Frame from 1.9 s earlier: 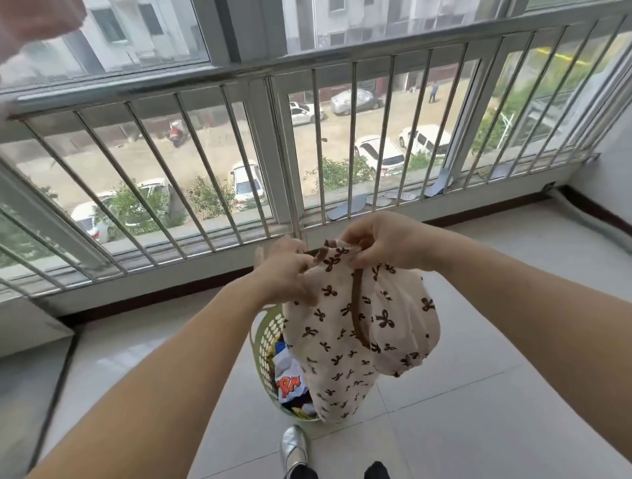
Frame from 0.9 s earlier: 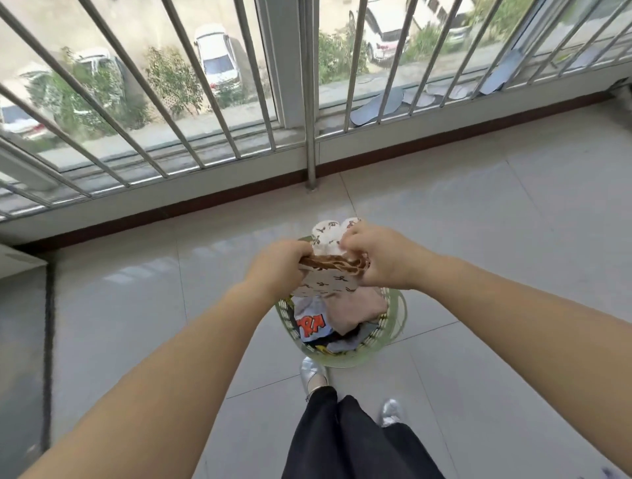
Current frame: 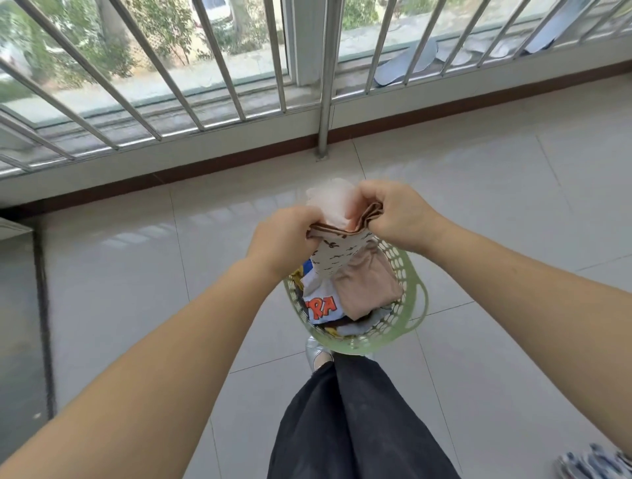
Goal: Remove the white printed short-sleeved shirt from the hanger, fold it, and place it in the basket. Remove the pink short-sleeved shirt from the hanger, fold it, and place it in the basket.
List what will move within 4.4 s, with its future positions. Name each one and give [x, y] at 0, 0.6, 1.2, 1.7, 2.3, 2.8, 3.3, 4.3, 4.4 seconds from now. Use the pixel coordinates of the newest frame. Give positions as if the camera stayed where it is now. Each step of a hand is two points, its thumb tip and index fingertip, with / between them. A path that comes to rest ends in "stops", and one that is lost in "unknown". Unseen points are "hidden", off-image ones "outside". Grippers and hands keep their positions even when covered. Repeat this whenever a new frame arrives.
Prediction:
white bow-print shirt: [339, 235] [334, 292] [328, 269] [330, 283] stops
left hand: [315, 232]/[319, 229] [315, 306]/[323, 306] [323, 289]/[329, 267] [336, 261]/[336, 233] [522, 206]/[579, 54] unknown
right hand: [381, 221]/[348, 216] [363, 304]/[344, 299] [353, 263]/[347, 246] [364, 254]/[361, 234] [555, 227]/[541, 114] unknown

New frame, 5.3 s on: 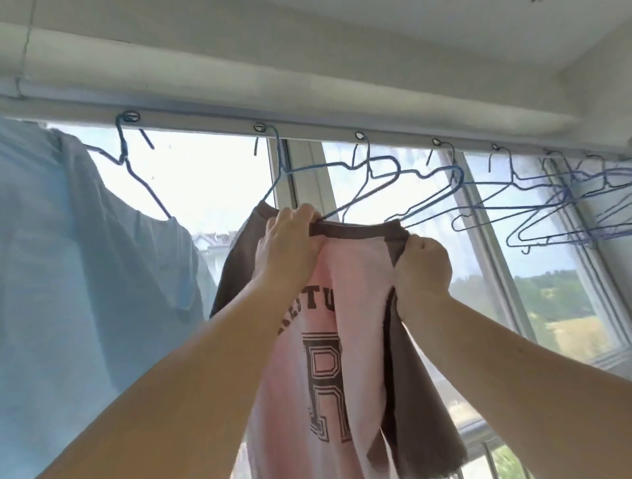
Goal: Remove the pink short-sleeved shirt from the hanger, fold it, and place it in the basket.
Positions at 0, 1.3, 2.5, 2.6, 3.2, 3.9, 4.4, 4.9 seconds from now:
pink shirt with brown sleeves: [336, 351] outside outside outside outside hidden hidden hidden
left hand: [321, 229]/[318, 210] outside outside outside outside outside outside outside
right hand: [419, 236]/[402, 250] outside outside outside outside outside outside outside

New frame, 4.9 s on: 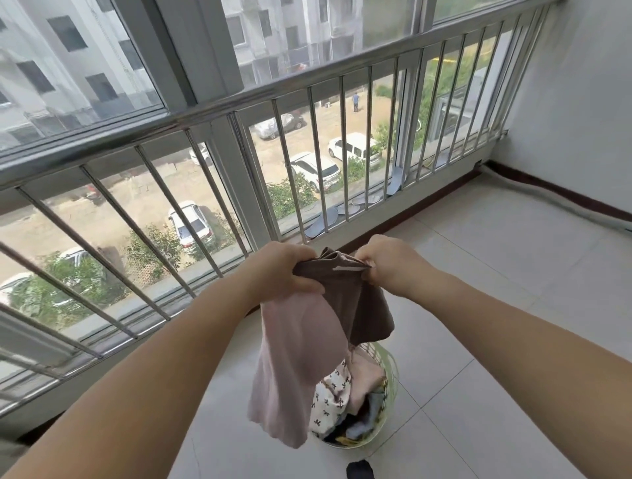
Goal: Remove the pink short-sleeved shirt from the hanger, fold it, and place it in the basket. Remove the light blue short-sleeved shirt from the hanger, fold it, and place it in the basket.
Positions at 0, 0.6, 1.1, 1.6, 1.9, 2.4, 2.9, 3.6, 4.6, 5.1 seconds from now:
pink shirt with brown sleeves: [316, 331] [323, 313] [336, 311] [345, 380] [346, 379] [348, 384] [327, 373] [327, 373] hidden hidden
left hand: [323, 287]/[313, 274] [300, 290]/[302, 293] [318, 303]/[327, 299] [325, 415]/[336, 418] [330, 380]/[340, 379] [331, 393]/[341, 370] [318, 362]/[322, 332] [186, 202]/[150, 144] unknown
right hand: [361, 269]/[364, 276] [348, 289]/[337, 278] [351, 303]/[342, 293] [368, 422]/[352, 414] [369, 393]/[357, 377] [371, 386]/[367, 369] [342, 355]/[338, 342] [180, 204]/[170, 180] unknown

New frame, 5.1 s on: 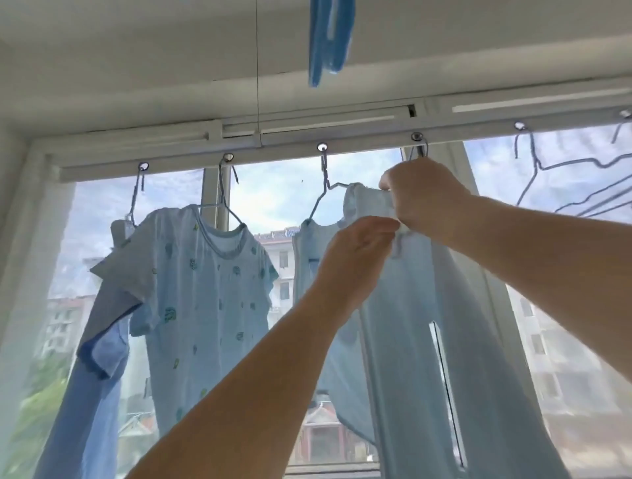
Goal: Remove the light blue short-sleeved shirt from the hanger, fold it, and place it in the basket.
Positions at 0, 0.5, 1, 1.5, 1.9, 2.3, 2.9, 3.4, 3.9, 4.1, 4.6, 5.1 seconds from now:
light blue shirt: [415, 341] [405, 334] [395, 335] [418, 347] [406, 344] [372, 329] [394, 329] [384, 341] [476, 471] outside outside hidden
left hand: [385, 234]/[404, 224] [318, 222]/[317, 205] [341, 210]/[344, 216] [420, 213]/[424, 215] [386, 216]/[389, 202] [288, 227]/[271, 202] [299, 225]/[296, 199] [356, 232]/[353, 201] [389, 317]/[372, 279] [451, 430]/[450, 396] outside outside
right hand: [412, 192]/[401, 203] [468, 185]/[470, 177] [482, 222]/[468, 223] [419, 229]/[422, 217] [438, 222]/[433, 220] [455, 219]/[456, 222] [478, 215]/[476, 216] [481, 253]/[473, 253] [478, 329]/[466, 329] [481, 401]/[472, 409] outside outside

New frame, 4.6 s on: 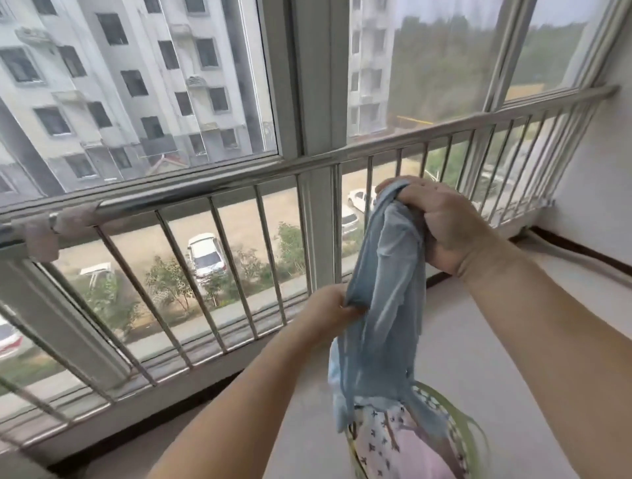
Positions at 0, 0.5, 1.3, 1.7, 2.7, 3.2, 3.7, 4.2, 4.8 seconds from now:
light blue shirt: [385, 311] [421, 395] [556, 420] [556, 434] [535, 416] [540, 395] [571, 378] [545, 411] [533, 384]
left hand: [362, 304]/[364, 311] [397, 334]/[391, 341] [435, 399]/[441, 406] [473, 422]/[477, 417] [475, 364]/[483, 372] [502, 292]/[520, 307] [537, 403]/[522, 377] [526, 388]/[518, 387] [451, 344]/[455, 349]
right hand: [389, 197]/[374, 199] [450, 355]/[445, 334] [538, 379]/[540, 383] [599, 380]/[586, 386] [549, 382]/[540, 355] [522, 333]/[522, 342] [543, 311]/[541, 321] [547, 356]/[537, 340] [588, 340]/[590, 345]

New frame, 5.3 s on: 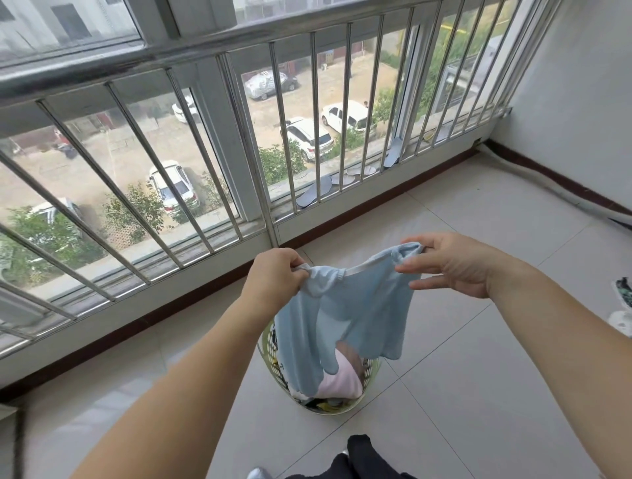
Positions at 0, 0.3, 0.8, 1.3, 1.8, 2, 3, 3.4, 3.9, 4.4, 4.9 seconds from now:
light blue shirt: [346, 311] [346, 301] [348, 303] [335, 326] [316, 320] [303, 308] [286, 341] [292, 340] [293, 337] [278, 344] [278, 344]
left hand: [303, 269]/[305, 272] [305, 252]/[303, 256] [335, 251]/[331, 255] [322, 255]/[329, 255] [313, 301]/[310, 294] [300, 287]/[297, 283] [288, 383]/[287, 381] [284, 332]/[285, 327] [276, 347]/[280, 331] [248, 308]/[246, 296] [6, 231]/outside
right hand: [402, 267]/[394, 248] [407, 261]/[421, 265] [367, 240]/[369, 239] [336, 264]/[336, 258] [330, 279]/[320, 277] [320, 270]/[311, 266] [298, 375]/[294, 369] [298, 322]/[294, 317] [309, 334]/[308, 329] [257, 303]/[247, 301] [26, 244]/outside

